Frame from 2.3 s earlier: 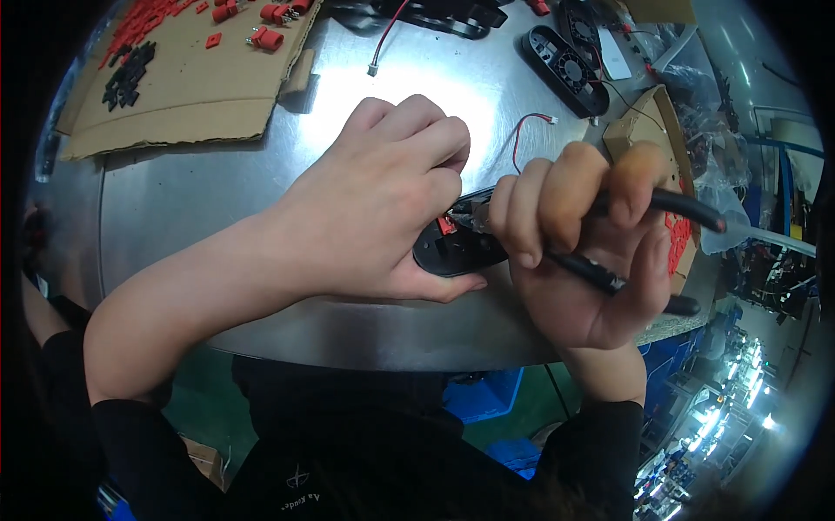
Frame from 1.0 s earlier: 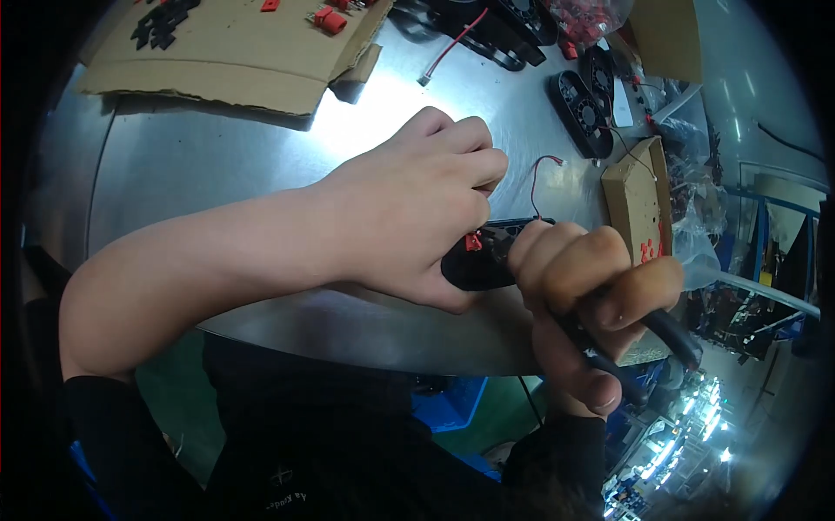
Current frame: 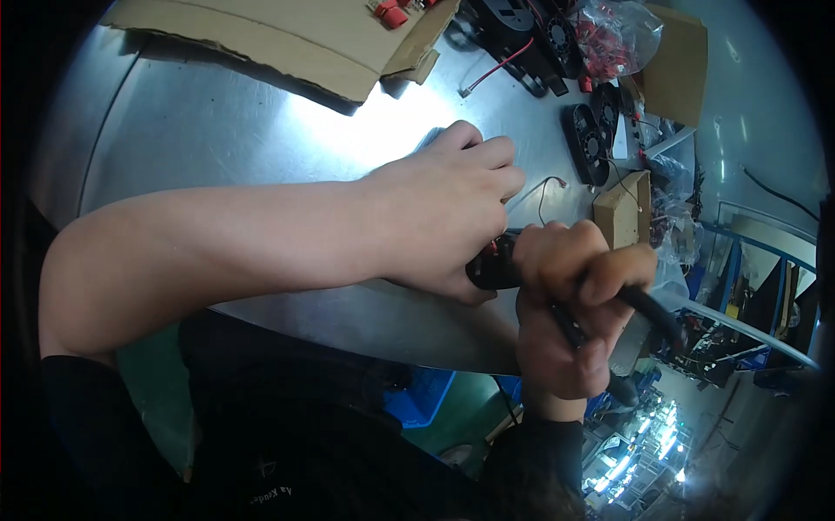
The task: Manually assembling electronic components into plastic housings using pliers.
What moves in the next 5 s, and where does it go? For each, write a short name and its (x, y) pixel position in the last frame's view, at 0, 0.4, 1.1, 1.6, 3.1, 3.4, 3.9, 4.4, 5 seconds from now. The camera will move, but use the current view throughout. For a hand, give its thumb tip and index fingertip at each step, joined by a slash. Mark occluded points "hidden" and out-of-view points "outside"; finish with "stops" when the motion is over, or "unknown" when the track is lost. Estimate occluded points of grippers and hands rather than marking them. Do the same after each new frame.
black-handled cutting pliers: (581, 297) (539, 320) (555, 318) (571, 294) (565, 289) (545, 317) (575, 293) (601, 307) (588, 290)
black oval fan housing: (506, 260) (507, 256) (510, 256) (512, 256) (506, 255) (511, 254) (500, 249) (504, 244) (499, 252)
left hand: (484, 284)/(464, 234) (476, 283)/(461, 222) (475, 281)/(465, 225) (473, 278)/(468, 220) (473, 268)/(455, 211) (469, 278)/(455, 214) (470, 272)/(461, 207) (473, 267)/(459, 208) (471, 273)/(460, 215)
right hand: (602, 366)/(596, 283) (551, 403)/(556, 340) (545, 439)/(579, 345) (626, 411)/(616, 310) (633, 341)/(606, 306) (561, 388)/(566, 335) (611, 350)/(598, 300) (635, 401)/(624, 322) (645, 346)/(610, 281)

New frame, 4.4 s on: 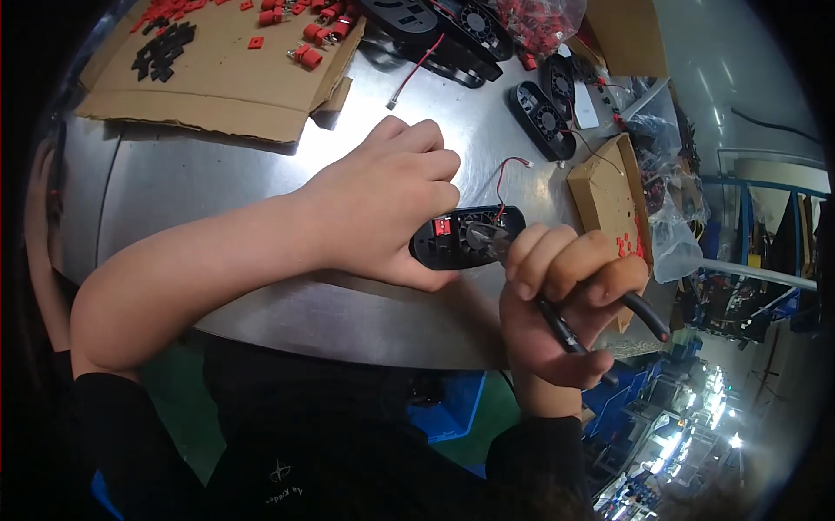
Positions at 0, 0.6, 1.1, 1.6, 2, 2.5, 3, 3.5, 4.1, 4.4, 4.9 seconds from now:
black-handled cutting pliers: (555, 280) (534, 263) (529, 268) (549, 270) (543, 270) (538, 270) (545, 225) (482, 241) (483, 230) (511, 204) (589, 225)
black oval fan housing: (467, 237) (462, 247) (459, 245) (463, 249) (456, 249) (451, 258) (455, 256) (437, 239) (381, 287) (440, 220) (417, 233)
left hand: (440, 266)/(417, 212) (441, 272)/(421, 219) (441, 278)/(414, 216) (435, 279)/(413, 220) (432, 275)/(410, 218) (425, 281)/(416, 230) (429, 292)/(456, 254) (418, 266)/(407, 206) (454, 197)/(441, 208) (438, 264)/(463, 183) (432, 210)/(422, 200)
right hand: (612, 380)/(590, 292) (610, 314)/(561, 250) (587, 294)/(552, 270) (620, 336)/(581, 259) (648, 319)/(578, 247) (650, 288)/(534, 243) (565, 252)/(480, 217) (458, 232)/(455, 200) (442, 250)/(444, 208) (480, 195)/(501, 173) (658, 240)/(616, 145)

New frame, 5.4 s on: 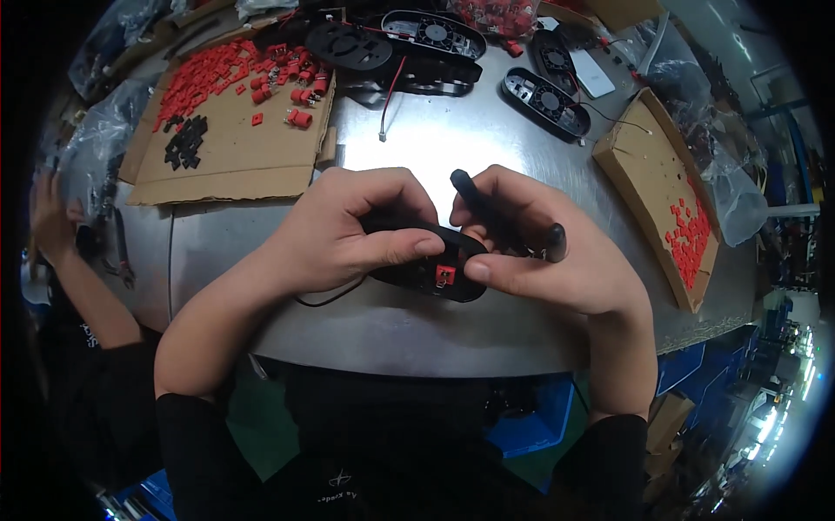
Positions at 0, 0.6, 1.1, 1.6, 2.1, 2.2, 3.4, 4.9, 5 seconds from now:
black-handled cutting pliers: (502, 228) (590, 210) (545, 262) (537, 290) (494, 164) (490, 162) hidden (508, 155) (508, 155)
black oval fan housing: (420, 260) (443, 255) (450, 264) (454, 252) (240, 23) (217, 7) stops
black oval fan housing: (348, 46) (348, 46) (348, 46) (348, 46) (348, 46) (348, 46) (477, 306) (415, 338) (419, 347)
left hand: (435, 253)/(424, 225) (437, 283)/(440, 210) (442, 294)/(436, 226) (447, 285)/(432, 227) (229, 40)/(211, 10) (220, 19)/outside (512, 301)/(508, 327) (401, 388)/(453, 359) (410, 391)/(453, 364)
right hand: (471, 271)/(460, 219) (739, 218)/(568, 106) (695, 351)/(534, 197) (640, 360)/(509, 239) (554, 98)/(467, 103) (549, 98)/(463, 103) (436, 152)/(412, 125) (248, 123)/(227, 111) (242, 117)/(215, 91)

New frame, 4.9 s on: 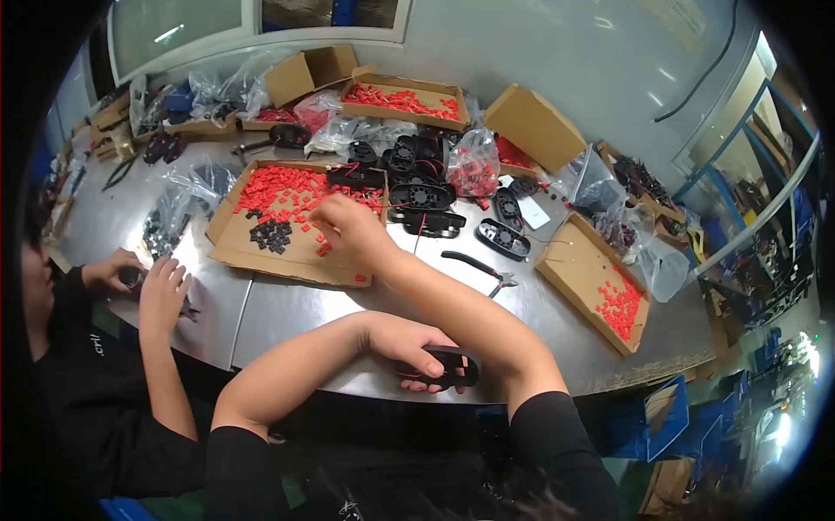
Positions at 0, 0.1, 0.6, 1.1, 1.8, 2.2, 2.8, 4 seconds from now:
black oval fan housing: (438, 367) (442, 373) (459, 374) (466, 366) (428, 303) (419, 299) (422, 310) (429, 326)
red plug with metal pins: hidden hidden hidden hidden (497, 279) (473, 278) (459, 298) (458, 310)
left hand: (439, 381)/(460, 386) (443, 385)/(460, 389) (464, 389)/(455, 394) (476, 376)/(473, 391) (451, 265)/(458, 289) (424, 261)/(441, 276) (454, 316)/(441, 268) (453, 288)/(458, 276)
right hand: (326, 234)/(314, 221) (322, 229)/(308, 204) (333, 255)/(328, 245) (339, 217)/(342, 207) (502, 271)/(501, 267) (479, 280)/(468, 269) (460, 304)/(454, 295) (458, 320)/(461, 305)

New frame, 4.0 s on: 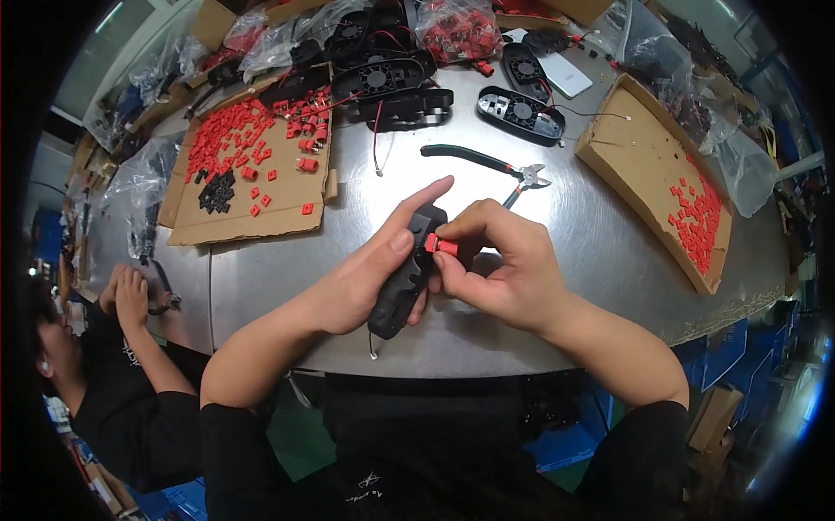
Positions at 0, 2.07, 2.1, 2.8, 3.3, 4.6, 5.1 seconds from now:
black oval fan housing: (407, 271) (416, 276) (417, 276) (432, 281) (437, 283) (469, 249) (456, 256)
red plug with metal pins: (441, 246) (430, 276) (432, 274) (440, 283) (443, 287) hidden hidden
small red square clip: (308, 208) (308, 208) (308, 208) (308, 208) (308, 208) (304, 206) (467, 199)
left hand: (409, 222)/(442, 186) (421, 297)/(427, 224) (421, 297)/(428, 223) (426, 301)/(438, 221) (429, 306)/(440, 221) (480, 285)/(473, 218) (465, 284)/(452, 224)
right hand: (443, 261)/(445, 237) (456, 269)/(452, 275) (455, 269)/(450, 273) (474, 279)/(469, 248) (467, 278)/(471, 248) (326, 199)/(310, 187) (471, 193)/(478, 181)

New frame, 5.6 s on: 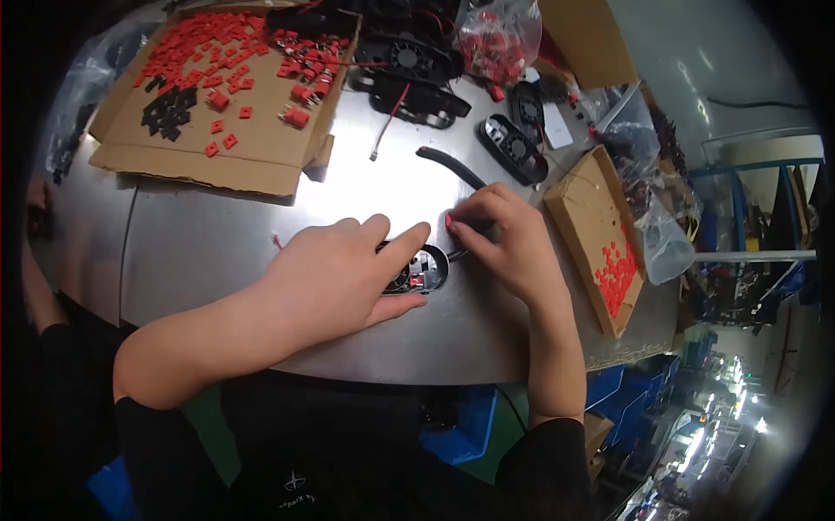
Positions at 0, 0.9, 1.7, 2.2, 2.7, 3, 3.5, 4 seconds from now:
black-handled cutting pliers: (470, 189) (470, 189) (470, 189) (470, 189) (553, 281) (487, 299) (464, 305) (509, 297)
small red square clip: (449, 223) (420, 279) stops
right hand: (462, 230)/(461, 214) (443, 292)/(441, 277) (451, 314)/(435, 290) (446, 264)/(447, 172) (697, 285)/(606, 233) (646, 338)/(506, 273) (620, 360)/(506, 293) (658, 350)/(553, 287)

